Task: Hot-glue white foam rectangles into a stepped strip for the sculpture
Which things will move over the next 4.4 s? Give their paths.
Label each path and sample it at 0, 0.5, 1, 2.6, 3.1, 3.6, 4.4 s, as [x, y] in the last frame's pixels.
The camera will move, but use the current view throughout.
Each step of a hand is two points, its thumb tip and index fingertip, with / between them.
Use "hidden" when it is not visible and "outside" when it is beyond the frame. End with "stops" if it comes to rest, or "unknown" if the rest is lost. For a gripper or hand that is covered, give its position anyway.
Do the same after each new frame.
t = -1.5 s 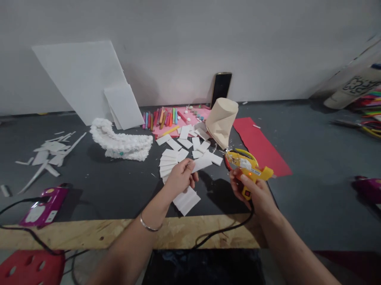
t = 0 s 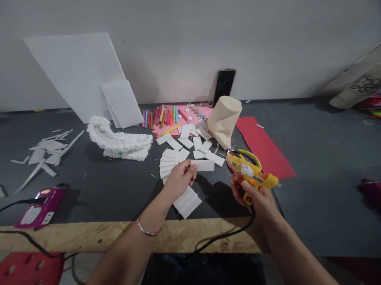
yellow hot glue gun: [249, 174] [246, 174] [246, 176] [205, 166] [206, 167] [194, 166] [191, 167]
white foam rectangle: [203, 165] [204, 162] hidden [179, 161] [177, 157] [171, 159] [169, 160]
stepped white foam strip: [175, 189] [175, 189] [175, 189] [170, 199] [171, 193] [168, 193] [168, 193]
right hand: [241, 181]/[236, 180] [239, 181]/[235, 181] [238, 182]/[234, 183] [196, 172]/[195, 171] [195, 174]/[195, 179] [181, 174]/[189, 187] [178, 174]/[190, 190]

